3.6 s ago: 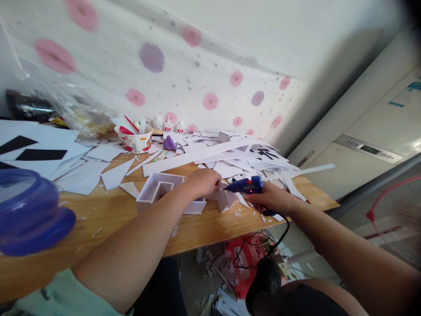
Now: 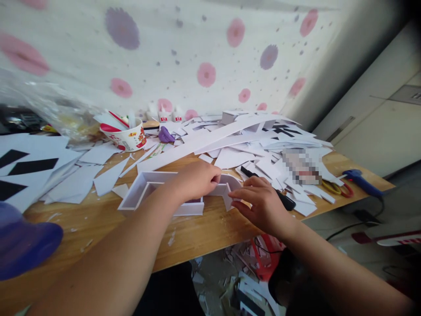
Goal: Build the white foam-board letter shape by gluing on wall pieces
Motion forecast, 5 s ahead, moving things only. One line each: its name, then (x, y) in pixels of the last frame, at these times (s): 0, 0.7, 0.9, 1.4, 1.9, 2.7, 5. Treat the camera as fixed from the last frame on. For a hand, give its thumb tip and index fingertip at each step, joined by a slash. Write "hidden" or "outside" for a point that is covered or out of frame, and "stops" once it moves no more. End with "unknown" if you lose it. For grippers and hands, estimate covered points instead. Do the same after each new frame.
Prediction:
right hand: (233, 201)/(228, 197) (232, 201)/(228, 201) (233, 201)/(228, 201) (233, 200)/(227, 201) (233, 200)/(229, 201) (254, 197)/(250, 195) (238, 204)/(233, 193)

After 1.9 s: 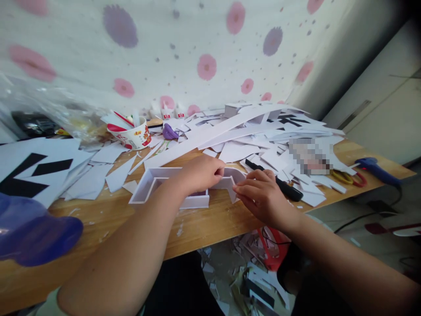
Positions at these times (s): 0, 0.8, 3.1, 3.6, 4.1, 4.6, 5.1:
right hand: (238, 192)/(234, 194) (259, 189)/(255, 186) (242, 195)/(237, 185) (234, 196)/(239, 191) (233, 194)/(235, 195) (233, 195)/(234, 196) (233, 193)/(240, 199)

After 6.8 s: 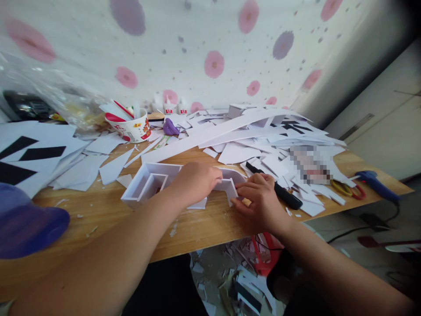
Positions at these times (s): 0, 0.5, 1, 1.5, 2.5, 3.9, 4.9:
long white foam-board strip: (203, 138) (203, 138) (203, 138) (203, 138) (218, 129) (251, 129) (279, 147)
left hand: (218, 180)/(219, 183) (222, 181)/(224, 176) (208, 211)/(224, 170) (200, 216)/(218, 175) (164, 149)/(167, 142) (221, 145)/(220, 130) (281, 268)/(265, 253)
right hand: (233, 196)/(237, 202) (268, 187)/(262, 180) (289, 185)/(278, 185) (264, 206)/(260, 209) (258, 208)/(256, 209) (390, 169)/(378, 169) (322, 220)/(298, 212)

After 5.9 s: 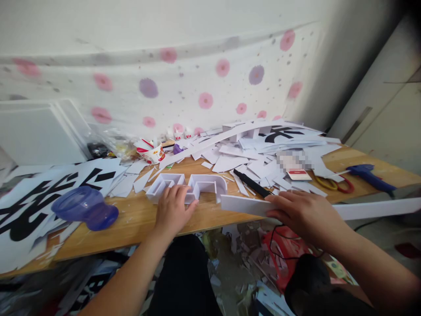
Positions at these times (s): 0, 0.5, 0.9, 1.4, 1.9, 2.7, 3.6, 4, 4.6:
white foam-board letter shape: (187, 189) (186, 190) (187, 193) (188, 192) (188, 192) (188, 190) (179, 190) stops
long white foam-board strip: (322, 211) (321, 219) (300, 228) (276, 227) (273, 231) (283, 231) (285, 238) (281, 239) (279, 239)
black utility knife: (253, 184) (253, 184) (253, 184) (253, 184) (253, 184) (253, 184) (259, 194) (228, 268) (224, 264)
left hand: (193, 199)/(190, 190) (192, 193)/(190, 197) (185, 199)/(187, 195) (197, 209)/(201, 206) (200, 210)/(205, 209) (211, 213)/(215, 210) stops
right hand: (270, 211)/(269, 204) (270, 213)/(269, 208) (256, 226)/(262, 230) (259, 227)/(259, 231) (261, 229)/(256, 233) (258, 222)/(256, 218) (254, 197)/(251, 177) (225, 266)/(228, 237) (222, 262)/(226, 238)

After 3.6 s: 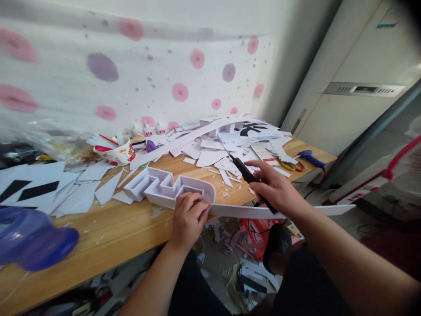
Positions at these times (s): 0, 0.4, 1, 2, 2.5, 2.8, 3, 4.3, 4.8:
long white foam-board strip: (276, 212) (276, 213) (278, 212) (276, 213) (276, 213) (278, 221) (270, 229) (268, 260) (267, 244)
black utility knife: (251, 180) (232, 254) (225, 253) (212, 255) (215, 273) (225, 289) (262, 275) (271, 247) (271, 230)
small white foam-board wall piece: hidden hidden hidden hidden hidden hidden hidden (222, 274) (216, 250)
left hand: (206, 206)/(209, 205) (207, 206)/(209, 206) (204, 206)/(210, 205) (205, 206)/(210, 205) (206, 207)/(210, 205) (209, 211)/(211, 212) (213, 217)/(214, 220) (233, 245)/(225, 255) (230, 239)/(221, 255)
right hand: (248, 184)/(241, 166) (231, 253)/(226, 227) (225, 251)/(222, 229) (211, 257)/(208, 243) (212, 267)/(212, 277) (226, 306)/(221, 299) (252, 298)/(246, 277) (257, 248)/(256, 245) (263, 241)/(264, 241)

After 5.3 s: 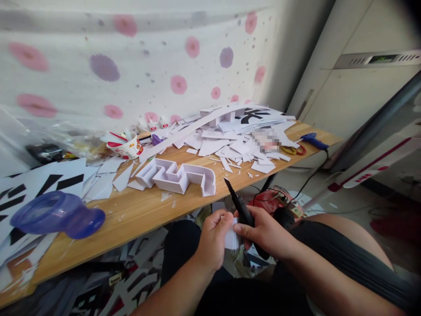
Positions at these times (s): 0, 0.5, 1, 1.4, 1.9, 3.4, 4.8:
white foam-board letter shape: (176, 177) (176, 177) (176, 177) (182, 168) (193, 160) stops
long white foam-board strip: (253, 235) (266, 214) (215, 150) (193, 123) stops
black utility knife: (245, 215) (270, 191) (242, 162) (231, 151) (238, 152) stops
small white foam-board wall piece: (230, 235) (195, 226) (178, 197) (177, 183) (185, 172) (209, 170) (212, 173)
left hand: (232, 212)/(231, 224) (199, 207)/(197, 219) (183, 198)/(185, 198) (183, 182)/(184, 185) (190, 172)/(189, 171) (209, 170)/(209, 172) (212, 173)/(211, 176)
right hand: (229, 227)/(233, 222) (257, 201)/(259, 203) unknown

